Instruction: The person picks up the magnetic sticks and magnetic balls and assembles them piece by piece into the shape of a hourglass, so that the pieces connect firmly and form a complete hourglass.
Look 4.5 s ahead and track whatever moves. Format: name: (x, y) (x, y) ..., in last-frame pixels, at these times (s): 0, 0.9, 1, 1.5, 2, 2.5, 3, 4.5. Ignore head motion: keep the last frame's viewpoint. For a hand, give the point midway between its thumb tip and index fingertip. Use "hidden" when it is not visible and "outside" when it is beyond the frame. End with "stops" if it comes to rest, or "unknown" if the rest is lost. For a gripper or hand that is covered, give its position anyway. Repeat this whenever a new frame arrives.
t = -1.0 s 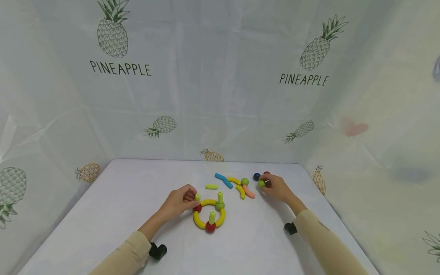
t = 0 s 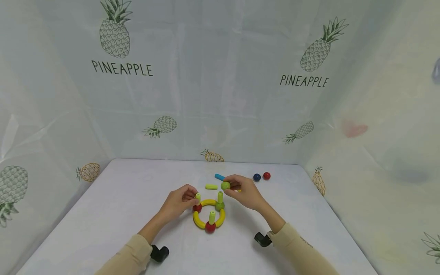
green magnetic ball: (225, 186) (219, 191) (219, 191) (216, 192) (214, 194) (212, 194) stops
left hand: (198, 200) (198, 200) (199, 201) (202, 202) (205, 202) stops
right hand: (225, 189) (219, 193) (219, 192) (216, 195) (214, 196) (213, 197) (212, 197) (214, 215)

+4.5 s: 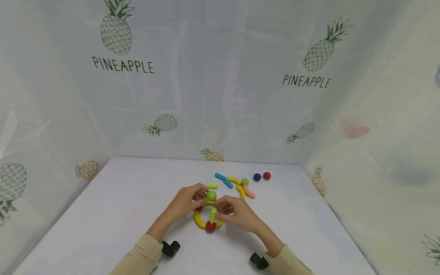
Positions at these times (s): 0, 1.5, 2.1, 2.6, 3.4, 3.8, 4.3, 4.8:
right hand: (215, 215) (217, 211) (216, 210) (216, 210) (230, 194) (227, 184) (226, 185) (226, 189)

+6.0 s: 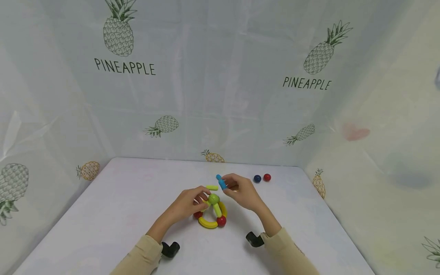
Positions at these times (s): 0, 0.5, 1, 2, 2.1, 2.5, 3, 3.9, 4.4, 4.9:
blue magnetic stick: (222, 184) (218, 186) (216, 188) stops
left hand: (210, 203) (210, 203) (210, 203) (210, 197) (211, 195) (212, 194) (213, 194) stops
right hand: (223, 187) (218, 189) (217, 191) (216, 191) (216, 191) (216, 191) (218, 189) (256, 180) stops

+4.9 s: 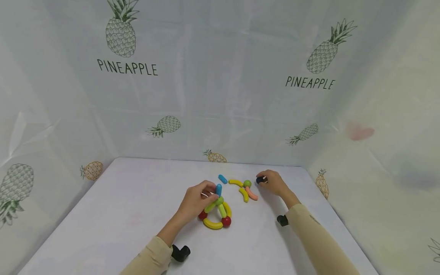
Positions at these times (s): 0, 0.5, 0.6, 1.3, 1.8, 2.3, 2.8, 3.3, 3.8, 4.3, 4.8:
dark blue magnetic ball: (259, 180) (246, 174) (242, 173) (225, 178) (221, 181) (221, 181) (218, 182) (216, 181) (212, 181) stops
left hand: (219, 195) (218, 194) (218, 194) (219, 194) (219, 194) (218, 193) (217, 184) (215, 183) (212, 183) stops
right hand: (260, 182) (246, 175) (242, 176) (226, 181) (223, 184) (224, 184) (222, 185) (221, 185) (229, 182) (228, 182) (219, 186)

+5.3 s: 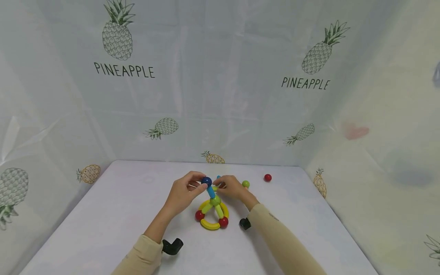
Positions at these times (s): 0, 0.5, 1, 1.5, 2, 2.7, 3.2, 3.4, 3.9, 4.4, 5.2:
dark blue magnetic ball: (206, 182) (204, 181) (204, 181) (203, 181) (203, 181) (201, 180) (200, 179) (199, 180) stops
left hand: (206, 183) (204, 182) (204, 182) (203, 182) (203, 182) (201, 181) (200, 180) (199, 180) stops
right hand: (215, 190) (216, 190) (218, 191) (219, 190) (220, 186) (217, 190) (215, 193) (214, 195) (214, 195) (213, 195) (237, 184)

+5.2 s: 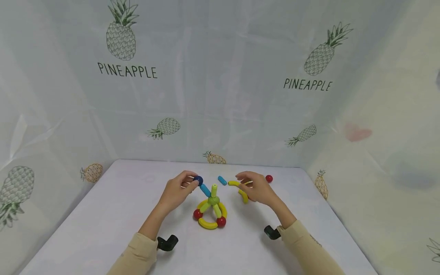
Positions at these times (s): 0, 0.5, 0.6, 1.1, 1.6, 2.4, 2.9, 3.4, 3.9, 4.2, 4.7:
green magnetic ball: (246, 185) (246, 185) (246, 185) (246, 186) (249, 187) (252, 188) (254, 188) (256, 189) (258, 189) (257, 189) (254, 186)
right hand: (238, 185) (249, 184) (248, 184) (247, 189) (249, 190) (249, 193) (250, 195) (253, 195) (251, 194) (252, 195) (252, 191)

